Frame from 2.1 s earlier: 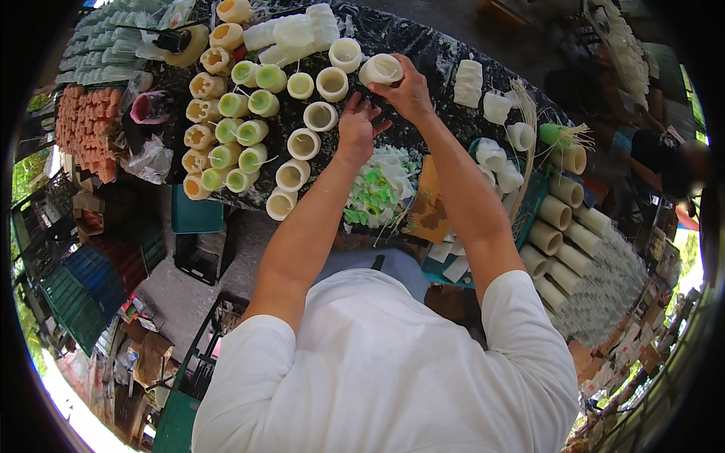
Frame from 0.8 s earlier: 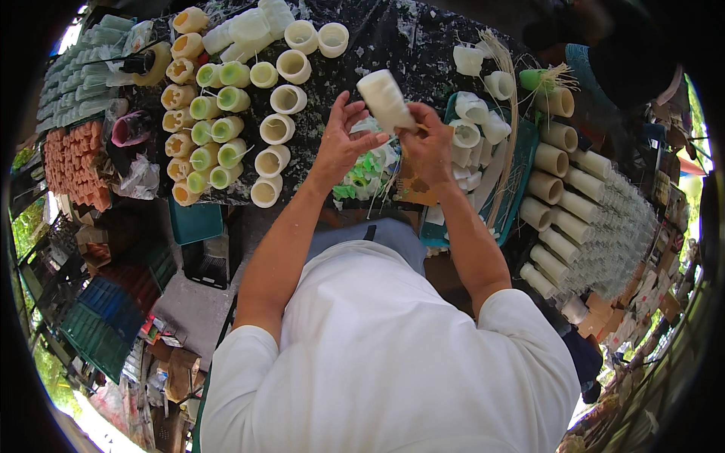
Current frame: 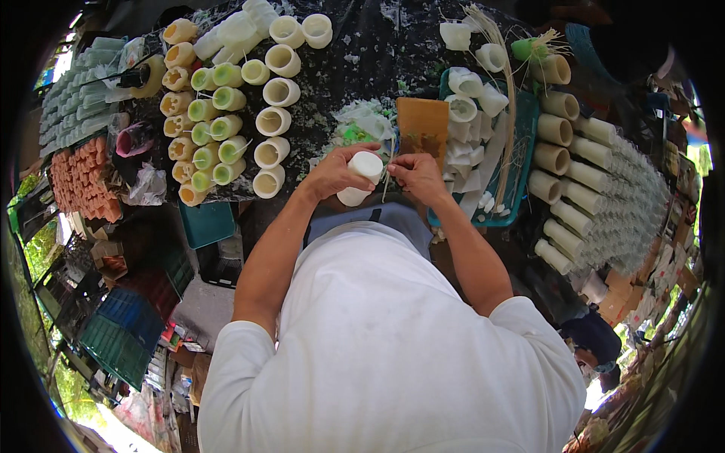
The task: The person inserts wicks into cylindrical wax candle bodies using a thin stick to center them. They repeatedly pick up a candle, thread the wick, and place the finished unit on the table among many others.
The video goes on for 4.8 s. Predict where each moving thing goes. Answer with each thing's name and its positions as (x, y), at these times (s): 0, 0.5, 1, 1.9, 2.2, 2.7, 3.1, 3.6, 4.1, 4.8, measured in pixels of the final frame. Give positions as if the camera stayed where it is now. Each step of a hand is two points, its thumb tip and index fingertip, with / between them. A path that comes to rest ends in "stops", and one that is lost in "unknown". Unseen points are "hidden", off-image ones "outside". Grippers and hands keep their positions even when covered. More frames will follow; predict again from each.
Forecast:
white hollow wax candle: (360, 177) (365, 162) (378, 154) (383, 167) (385, 170) (390, 169) (391, 170) (391, 177) (385, 176) (352, 153)
thin waxed wick: (385, 185) (396, 166) (484, 136) (412, 173) (404, 171) hidden hidden hidden hidden (319, 102)
left hand: (371, 188)/(381, 153) (373, 176)/(388, 143) (376, 166)/(383, 143) (378, 171)/(390, 154) (379, 175)/(392, 154) (389, 178)/(393, 153) (393, 180)/(395, 153) (392, 181)/(399, 156) (387, 187)/(385, 173) (322, 116)/(347, 114)
right hand: (389, 167)/(390, 169) (400, 145)/(396, 148) (484, 137)/(480, 131) (427, 179)/(428, 171) (420, 180)/(417, 175) (417, 177)/(416, 171) (412, 174)/(413, 171) (406, 181)/(409, 182) (404, 175)/(401, 162) (410, 182)/(422, 158)

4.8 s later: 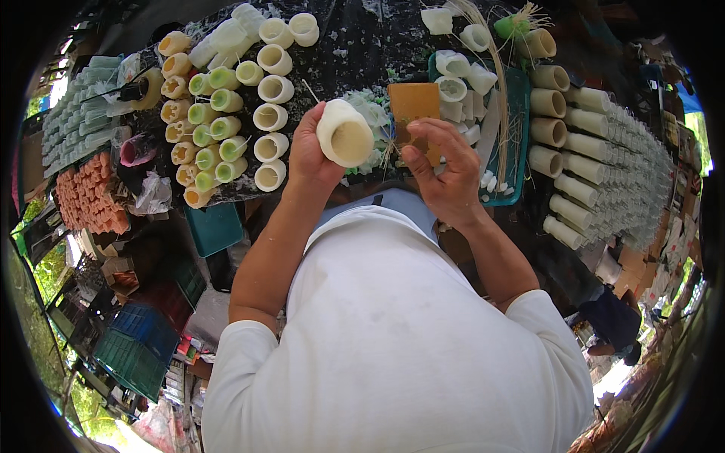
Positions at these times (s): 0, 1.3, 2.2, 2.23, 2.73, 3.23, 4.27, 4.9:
white hollow wax candle: (344, 133) (376, 163) (350, 161) (353, 159) (364, 172) (351, 183) (340, 135) (342, 151)
thin waxed wick: (310, 92) (422, 73) (410, 106) (403, 112) (382, 139) (371, 140) (432, 138) (467, 160)
left hand: (314, 104)/(338, 100) (391, 174)/(374, 162) (372, 149)/(371, 141) (379, 148)/(377, 139) (369, 159)/(366, 156) (369, 149)/(363, 149) (359, 145)/(340, 109) (348, 166)/(338, 133)
right hand: (402, 151)/(410, 127) (395, 108)/(390, 112) (397, 124)/(394, 126) (392, 127)/(388, 128) (396, 124)/(395, 123) (392, 128)/(380, 110) (376, 117)/(367, 106) (374, 144)/(383, 127)

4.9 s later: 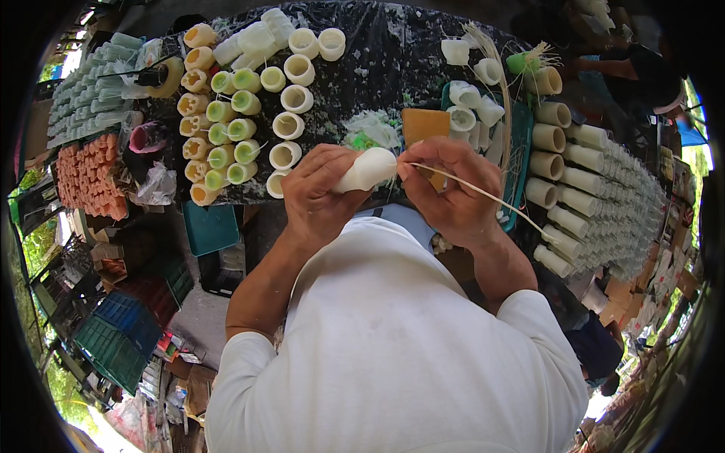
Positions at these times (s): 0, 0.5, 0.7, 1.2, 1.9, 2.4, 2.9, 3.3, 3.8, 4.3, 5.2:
white hollow wax candle: (366, 170) (363, 179) (361, 181) (358, 181) (357, 181) (355, 172) (353, 131) (369, 127) (382, 129) (375, 132) (328, 70)
thin waxed wick: (481, 191) (473, 195) (471, 193) (453, 212) (441, 200) (431, 172) (343, 91) (351, 86) (334, 87) (406, 149) (326, 68)
left hand: (369, 184)/(366, 153) (367, 191)/(366, 160) (368, 192)/(367, 161) (370, 194)/(365, 158) (374, 188)/(366, 150) (378, 183)/(364, 138) (324, 105)/(352, 103) (341, 102)/(360, 104) (358, 102)/(360, 100) (355, 116)/(355, 116) (345, 112)/(341, 105)
right hand: (401, 168)/(412, 154) (393, 178)/(400, 158) (393, 176)/(400, 157) (385, 181)/(387, 169) (383, 178)/(388, 170) (372, 172)/(381, 158) (380, 152)/(381, 135) (373, 138)/(372, 132) (406, 159)/(405, 149) (417, 159)/(420, 139) (336, 91)/(339, 69)

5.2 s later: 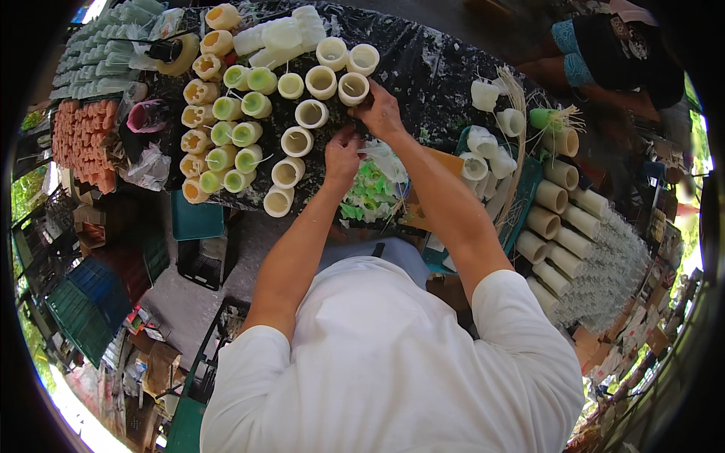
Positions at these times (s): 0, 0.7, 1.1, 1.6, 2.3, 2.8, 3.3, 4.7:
white hollow wax candle: (249, 40) (249, 40) (249, 40) (249, 40) (249, 40) (249, 40) (275, 36) (342, 199)
thin waxed wick: hidden (386, 167) (375, 175) (350, 169) (321, 157) (316, 123) (387, 197) (410, 243)
left hand: (359, 133)/(356, 125) (383, 167)/(379, 162) (363, 163)/(362, 165) (304, 161)/(307, 163) (249, 154)/(254, 157) (235, 134)/(243, 129) (260, 38)/(266, 30) (366, 218)/(354, 171)
right hand: (355, 110)/(363, 87) (389, 171)/(392, 171) (388, 189)/(390, 187) (397, 179)/(399, 180) (395, 155)/(383, 161) (372, 120)/(358, 106) (435, 170)/(421, 168) (417, 206)/(406, 166)

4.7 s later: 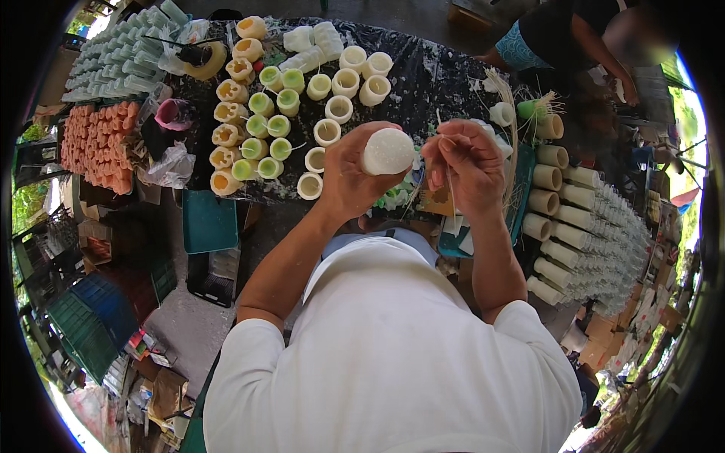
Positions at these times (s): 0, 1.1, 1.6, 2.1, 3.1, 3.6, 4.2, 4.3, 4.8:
white hollow wax candle: (387, 152) (379, 195) (380, 194) (387, 194) (395, 196) (378, 183) (380, 162) stops
thin waxed wick: (449, 176) (489, 199) (480, 181) (470, 207) (468, 192) (392, 161) (315, 136) (315, 131) (317, 122)
left hand: (408, 167)/(396, 130) (385, 203)/(393, 183) (393, 206)/(390, 180) (400, 207)/(394, 173) (402, 209)/(397, 175) (359, 142)/(374, 142) (336, 139)/(360, 129) (337, 140)/(360, 131) (333, 135)/(353, 129)
right hand: (451, 143)/(438, 117) (410, 202)/(413, 194) (409, 196)/(412, 189) (409, 199)/(411, 194) (420, 199)/(423, 191) (437, 187)/(439, 172) (394, 178)/(397, 167) (392, 180)/(395, 168) (387, 181)/(386, 161)

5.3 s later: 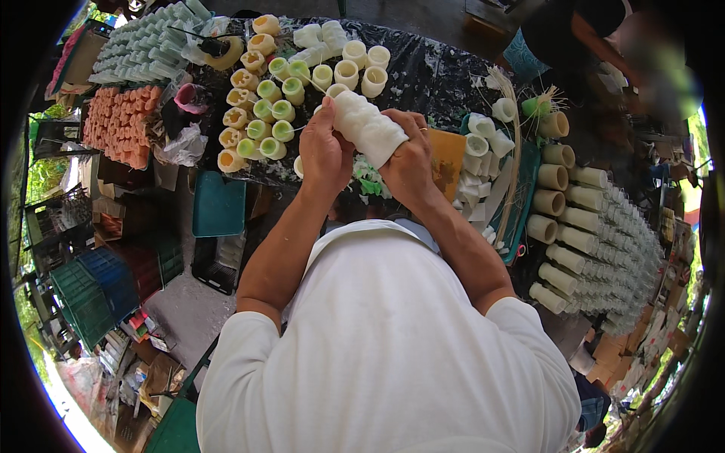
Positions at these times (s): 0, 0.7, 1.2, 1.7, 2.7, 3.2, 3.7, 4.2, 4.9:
white hollow wax candle: (368, 128) (388, 152) (393, 164) (370, 109) (368, 99) stops
white hollow wax candle: (334, 37) (334, 37) (334, 37) (334, 37) (353, 36) (377, 129) (376, 158) (381, 164) (388, 167)
thin waxed wick: (319, 87) (416, 183) (390, 137) (372, 108) (370, 97) stops
thin waxed wick: hidden hidden hidden hidden hidden hidden hidden (455, 143) (457, 172)
left hand: (326, 100)/(347, 95) (354, 126)/(363, 123) (368, 156)/(371, 154) (365, 122)/(371, 115) (356, 147)/(361, 141) (398, 144)/(386, 117) (391, 166)/(384, 150) (392, 169)/(386, 158) (395, 172)/(390, 155)
right hand: (373, 150)/(372, 127) (414, 188)/(403, 179) (405, 170)/(404, 172) (375, 122)/(381, 96) (348, 31)/(360, 25) (404, 139)/(399, 118) (433, 178)/(428, 171) (445, 155)/(442, 152) (409, 167)/(408, 162)

